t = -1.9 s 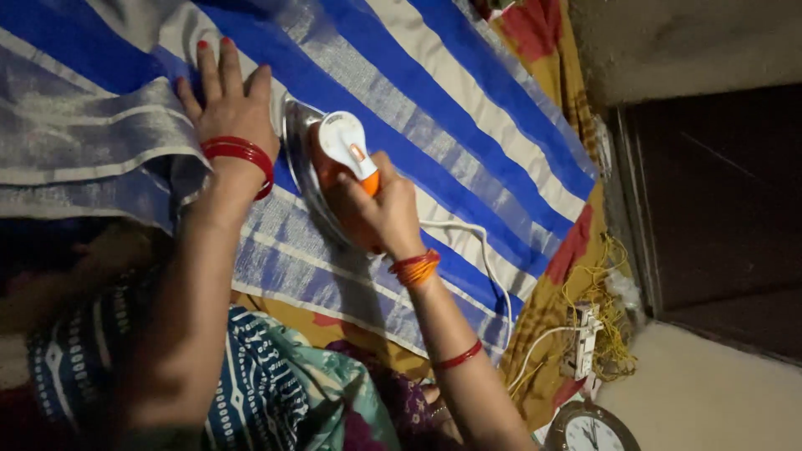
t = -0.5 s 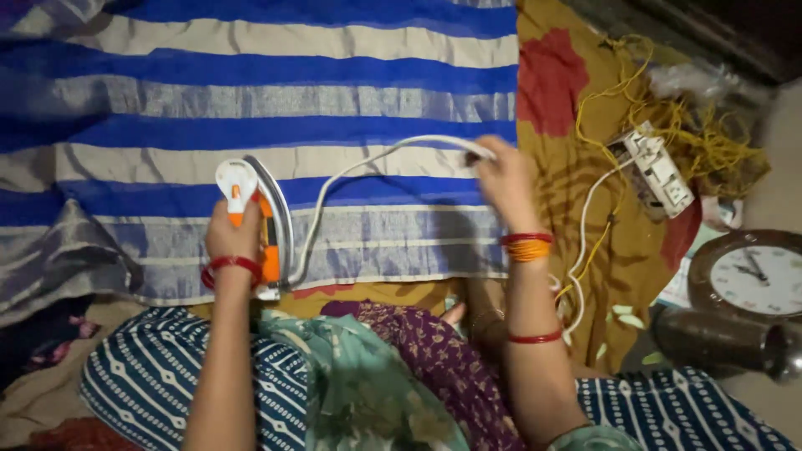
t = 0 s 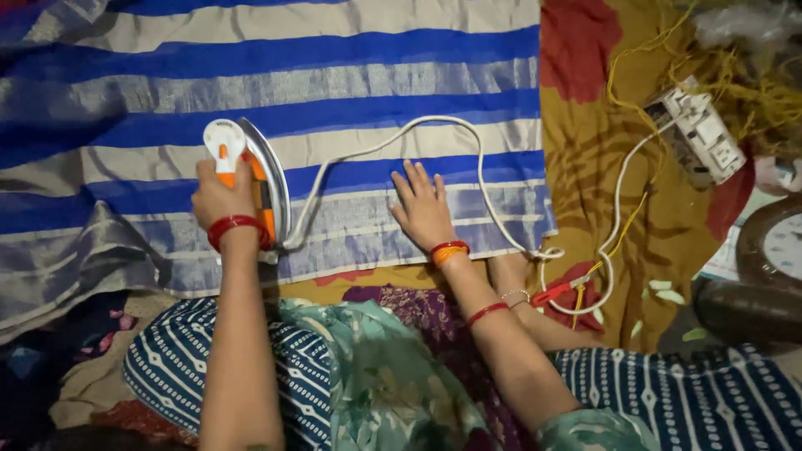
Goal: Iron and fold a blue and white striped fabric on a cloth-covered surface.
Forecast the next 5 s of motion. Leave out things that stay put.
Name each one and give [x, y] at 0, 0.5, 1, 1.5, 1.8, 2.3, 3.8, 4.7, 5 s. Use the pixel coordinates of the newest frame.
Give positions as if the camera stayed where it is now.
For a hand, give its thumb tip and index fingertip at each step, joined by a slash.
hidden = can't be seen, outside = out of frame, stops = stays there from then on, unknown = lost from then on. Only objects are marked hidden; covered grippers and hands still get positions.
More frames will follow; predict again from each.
orange and white corded iron: [248, 188] [251, 215] [231, 181] [267, 219] [250, 197] [300, 206] [353, 189] [378, 179] [385, 215]
left hand: [245, 163]/[222, 169] [244, 197]/[204, 182] [220, 159]/[181, 146] [260, 210]/[223, 194] [246, 178]/[211, 162] [294, 192]/[256, 176] [351, 173]/[323, 152] [382, 165]/[357, 140] [387, 205]/[356, 181]
right hand: [393, 204]/[398, 172] [357, 219]/[360, 187] [357, 220]/[359, 188] [334, 231]/[328, 200] [339, 229]/[338, 202] [399, 189]/[410, 176] [403, 201]/[416, 170] [434, 184]/[446, 161] [433, 189]/[444, 165]

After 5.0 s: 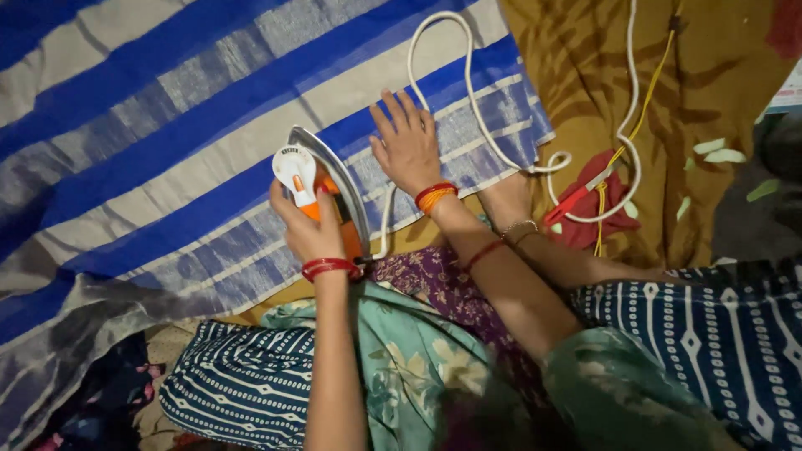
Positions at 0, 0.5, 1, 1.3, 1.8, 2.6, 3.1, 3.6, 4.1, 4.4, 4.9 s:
orange and white corded iron: [322, 200] [307, 176] [283, 180] [248, 163] [241, 198] [75, 166] [129, 199] outside [55, 99] outside [80, 52]
left hand: [319, 188]/[273, 177] [304, 160]/[258, 148] [236, 245]/[162, 228] [241, 244]/[158, 226] [161, 247]/[83, 233] [106, 198]/[33, 172] [77, 177]/[35, 154] [87, 156]/[13, 138] [84, 156]/[12, 141] [75, 150]/[6, 135] [77, 162]/[10, 150]
right hand: [373, 140]/[374, 107] [361, 143]/[360, 122] [255, 168]/[262, 150] [214, 154]/[226, 128] [240, 213]/[228, 177] [79, 161]/[55, 134] [136, 198]/[122, 173] outside [28, 83]/[22, 55] outside [41, 30]/outside

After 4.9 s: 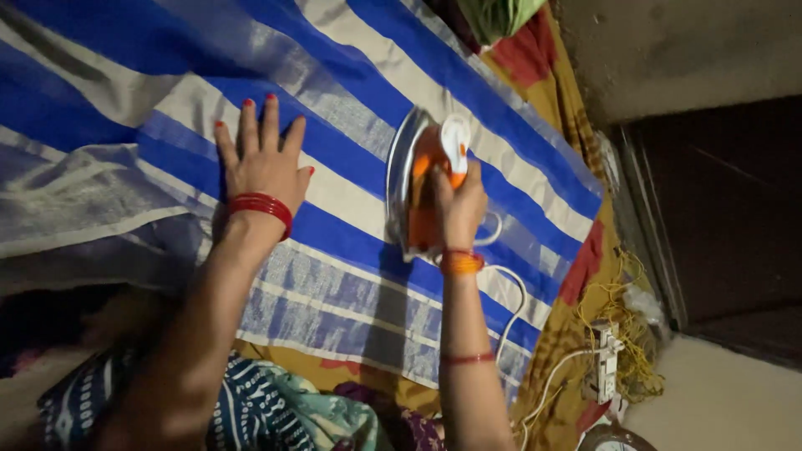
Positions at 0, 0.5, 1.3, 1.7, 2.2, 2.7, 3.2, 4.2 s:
orange and white corded iron: [426, 183] [455, 141] [468, 161] [495, 141] [485, 173] [495, 145] [437, 157] [403, 130]
left hand: [312, 171]/[299, 118] [315, 167]/[301, 113] [314, 169]/[304, 118] [316, 171]/[305, 119] [316, 173]/[306, 122] [322, 173]/[312, 118] stops
right hand: [438, 167]/[455, 165] [469, 117]/[481, 126] [493, 137]/[487, 147] [521, 114]/[515, 122] [508, 152]/[506, 163] [518, 117]/[517, 126] [450, 141]/[456, 146] [414, 112]/[427, 119]

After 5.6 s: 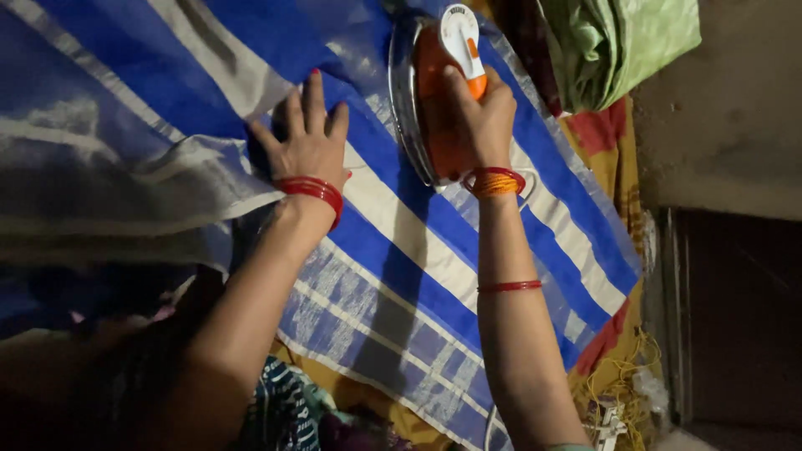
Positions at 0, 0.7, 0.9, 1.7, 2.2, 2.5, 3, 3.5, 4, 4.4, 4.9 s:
orange and white corded iron: [436, 98] [375, 155] [391, 108] [328, 230] [353, 236] [356, 333] [353, 317] [361, 354] [375, 345] [391, 340] [405, 355]
left hand: [347, 171]/[341, 103] [296, 133]/[308, 79] [299, 126]/[309, 77] [285, 105]/[287, 77] [278, 169]/[288, 121] [250, 199]/[264, 142] [250, 224]/[275, 184] [259, 296]/[279, 211] [282, 298]/[310, 240] [289, 316]/[319, 245] [344, 305]/[361, 270]
right hand: [449, 73]/[463, 75] [386, 147]/[404, 153] [397, 87]/[412, 95] [334, 229]/[357, 234] [348, 232]/[365, 222] [347, 353]/[360, 304] [340, 322]/[356, 290] [348, 365]/[365, 333] [370, 336]/[384, 316] [390, 332]/[402, 316] [408, 348]/[419, 336]

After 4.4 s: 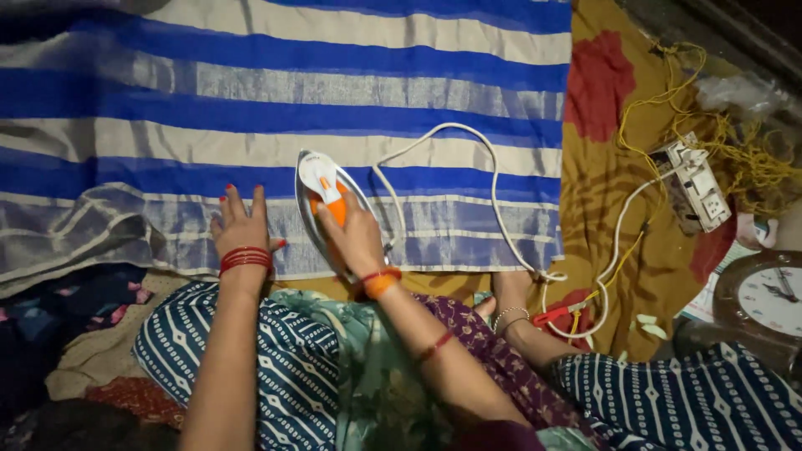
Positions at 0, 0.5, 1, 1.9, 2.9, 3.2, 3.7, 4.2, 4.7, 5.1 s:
orange and white corded iron: [335, 210] [365, 214] [359, 170] [363, 172] [369, 197] [357, 212] [348, 212] [314, 208] [329, 251] [308, 231]
left hand: [285, 244]/[257, 187] [308, 212]/[298, 181] [320, 216]/[304, 185] [313, 215]/[293, 187] [263, 204]/[231, 179] [256, 203]/[216, 181] [255, 231]/[199, 183] [253, 232]/[196, 183] [221, 230]/[195, 188] [215, 226]/[197, 187]
right hand: [320, 206]/[337, 188] [356, 207]/[373, 193] [352, 159]/[371, 149] [359, 161]/[375, 152] [357, 193]/[375, 173] [344, 215]/[357, 188] [336, 229]/[339, 196] [298, 215]/[307, 187] [305, 277]/[305, 245] [277, 253]/[285, 221]

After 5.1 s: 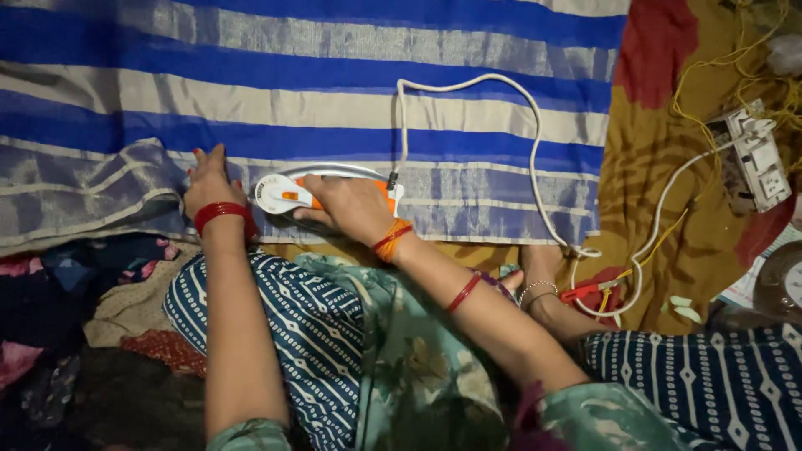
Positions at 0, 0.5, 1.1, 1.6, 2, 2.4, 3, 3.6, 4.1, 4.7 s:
orange and white corded iron: [328, 195] [325, 205] [324, 203] [323, 202] [327, 209] [329, 208] [335, 203] [357, 210] [367, 212] [387, 210]
left hand: [237, 188]/[218, 147] [240, 193]/[218, 147] [242, 196]/[221, 151] [242, 195]/[220, 150] [241, 196]/[220, 153] [239, 197]/[220, 153] [238, 200]/[220, 155] [242, 203]/[223, 159] [254, 195]/[225, 156] [297, 186]/[269, 145]
right hand: [297, 218]/[305, 184] [295, 222]/[304, 194] [295, 221]/[310, 196] [295, 220]/[311, 194] [300, 227]/[315, 199] [298, 224]/[312, 193] [303, 220]/[315, 191] [325, 222]/[338, 195] [339, 223]/[352, 198] [356, 215]/[374, 193]

